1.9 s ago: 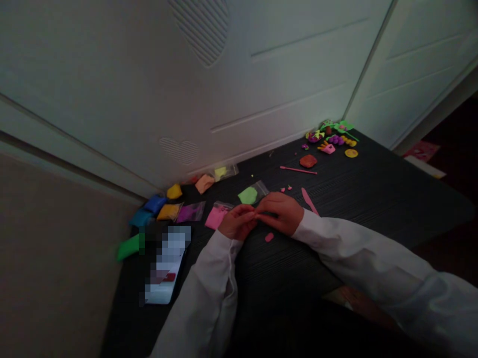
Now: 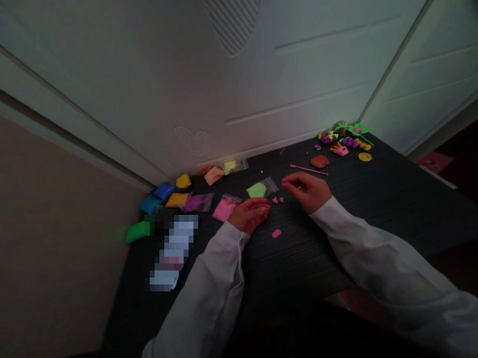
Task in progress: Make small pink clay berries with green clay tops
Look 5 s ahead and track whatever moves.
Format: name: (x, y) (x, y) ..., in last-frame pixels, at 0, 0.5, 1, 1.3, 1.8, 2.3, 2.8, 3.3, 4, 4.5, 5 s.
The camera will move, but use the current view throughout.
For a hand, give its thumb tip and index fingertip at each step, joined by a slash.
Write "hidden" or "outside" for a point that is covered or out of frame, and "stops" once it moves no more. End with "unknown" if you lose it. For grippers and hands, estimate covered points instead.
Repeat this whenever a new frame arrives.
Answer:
left hand: (267, 210)/(266, 201) (267, 210)/(266, 201) (264, 205)/(265, 205) (264, 205)/(261, 206) (263, 202)/(262, 204) (265, 209)/(267, 201) (265, 208)/(267, 201) (263, 202)/(268, 203) (257, 201)/(258, 197) (248, 195)/(248, 192) (249, 194)/(252, 193)
right hand: (286, 186)/(283, 183) (282, 192)/(280, 189) (282, 193)/(286, 196) (285, 192)/(278, 190) (282, 198)/(280, 197) (278, 202)/(280, 204) (276, 207)/(281, 208) (275, 210)/(268, 206) (305, 173)/(301, 166) (308, 171)/(305, 175) (287, 220)/(284, 219)

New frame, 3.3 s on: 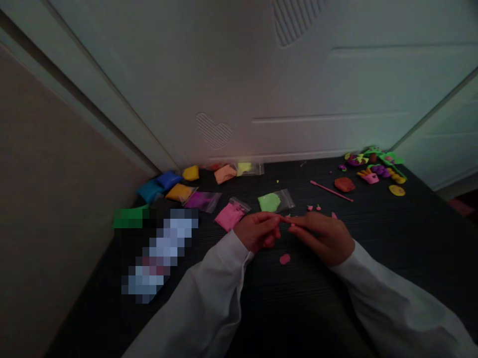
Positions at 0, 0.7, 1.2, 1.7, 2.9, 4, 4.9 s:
small pink clay lump: hidden hidden (260, 206) (262, 207) hidden (286, 229) (285, 230)
left hand: (280, 219)/(284, 221) (272, 215)/(273, 210) (262, 206)/(263, 201) (264, 205)/(267, 203) (292, 237)/(295, 234) (288, 224)/(276, 226) (287, 231)/(279, 220)
right hand: (294, 232)/(285, 224) (338, 197)/(333, 186) (341, 194)/(335, 197) (302, 245)/(298, 243) (304, 238)/(296, 231) (291, 237)/(285, 231) (292, 235)/(286, 230)

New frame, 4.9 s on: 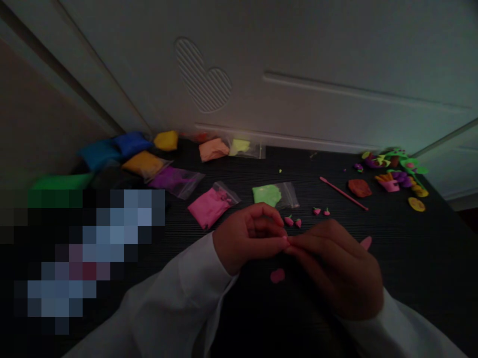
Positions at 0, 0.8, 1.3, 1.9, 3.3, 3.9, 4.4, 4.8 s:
small pink clay lump: (288, 242) (285, 235) (282, 227) stops
tiny pink clay piece: hidden (290, 244) (311, 243) (333, 245) hidden (334, 239) hidden hidden
left hand: (290, 245)/(279, 225) (287, 236)/(279, 220) (285, 231)/(278, 216) stops
right hand: (297, 252)/(289, 243) (299, 256)/(293, 251) (313, 249)/(323, 238) (320, 248)/(330, 242) (339, 237)/(333, 233) (332, 245)/(334, 235) (329, 243)/(333, 239) (343, 229)/(333, 243)

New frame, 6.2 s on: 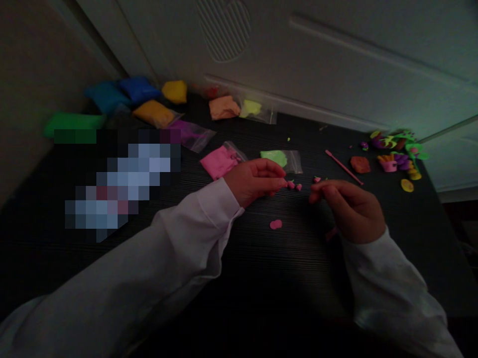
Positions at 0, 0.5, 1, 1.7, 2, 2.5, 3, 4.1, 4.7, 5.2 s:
tiny pink clay piece: hidden (311, 197) (312, 198) (313, 199) (311, 199) (303, 206) (292, 211) (296, 222) hidden hidden
right hand: (324, 191)/(311, 189) (314, 199)/(311, 190) (320, 194)/(309, 189) (313, 202)/(318, 198) (313, 201)/(314, 194) (303, 210)/(303, 206) (296, 218)/(290, 210) (296, 225)/(307, 224) (293, 225)/(309, 223) (290, 227)/(308, 223)

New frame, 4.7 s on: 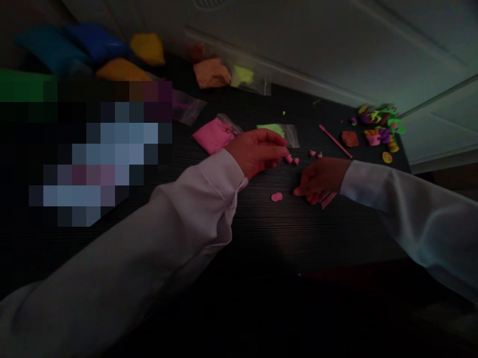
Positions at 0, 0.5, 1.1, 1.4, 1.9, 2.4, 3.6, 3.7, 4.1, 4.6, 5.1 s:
small pink clay lump: (286, 153) (287, 153) (286, 152) (286, 153) (286, 152) (286, 152) hidden hidden (265, 148) stops
tiny pink clay piece: hidden hidden hidden (297, 191) hidden hidden (316, 174) (313, 161) (300, 158) (293, 164) (291, 160)
left hand: (286, 153)/(285, 144) (286, 153)/(285, 144) (285, 153)/(285, 145) (286, 153)/(285, 145) (286, 153)/(285, 144) (286, 153)/(285, 145) (280, 147)/(278, 152) (285, 147)/(278, 155) (292, 154)/(289, 157) (292, 163)/(290, 164) (292, 161)/(289, 163)
right hand: (292, 196)/(306, 194) (289, 198)/(305, 193) (289, 197)/(306, 193) (290, 193)/(305, 193) (289, 197)/(305, 193) (290, 199)/(304, 193) (315, 174)/(317, 174) (311, 166)/(314, 163) (301, 167)/(306, 158) (299, 172)/(300, 162) (303, 172)/(304, 157)

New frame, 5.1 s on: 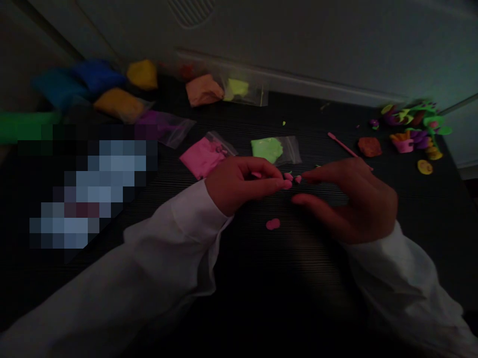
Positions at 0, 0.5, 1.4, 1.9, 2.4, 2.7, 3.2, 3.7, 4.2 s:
small pink clay lump: (256, 175) (259, 179) hidden hidden hidden hidden hidden hidden (287, 179)
tiny pink clay piece: (287, 185) (290, 190) (281, 220) stops
left hand: (287, 186)/(284, 187) (288, 190)/(287, 191) (282, 172)/(285, 181) (283, 172)/(285, 182) (280, 171)/(287, 181) (281, 170)/(287, 181) (281, 170)/(286, 182) (269, 172)/(290, 173) (285, 180)/(291, 163)
right hand: (301, 201)/(302, 181) (300, 195)/(300, 193) (289, 221)/(285, 221) (288, 221)/(285, 223) (288, 221)/(286, 223) (290, 217)/(288, 217) (287, 219)/(291, 216) (285, 220)/(290, 213) (295, 201)/(293, 191)

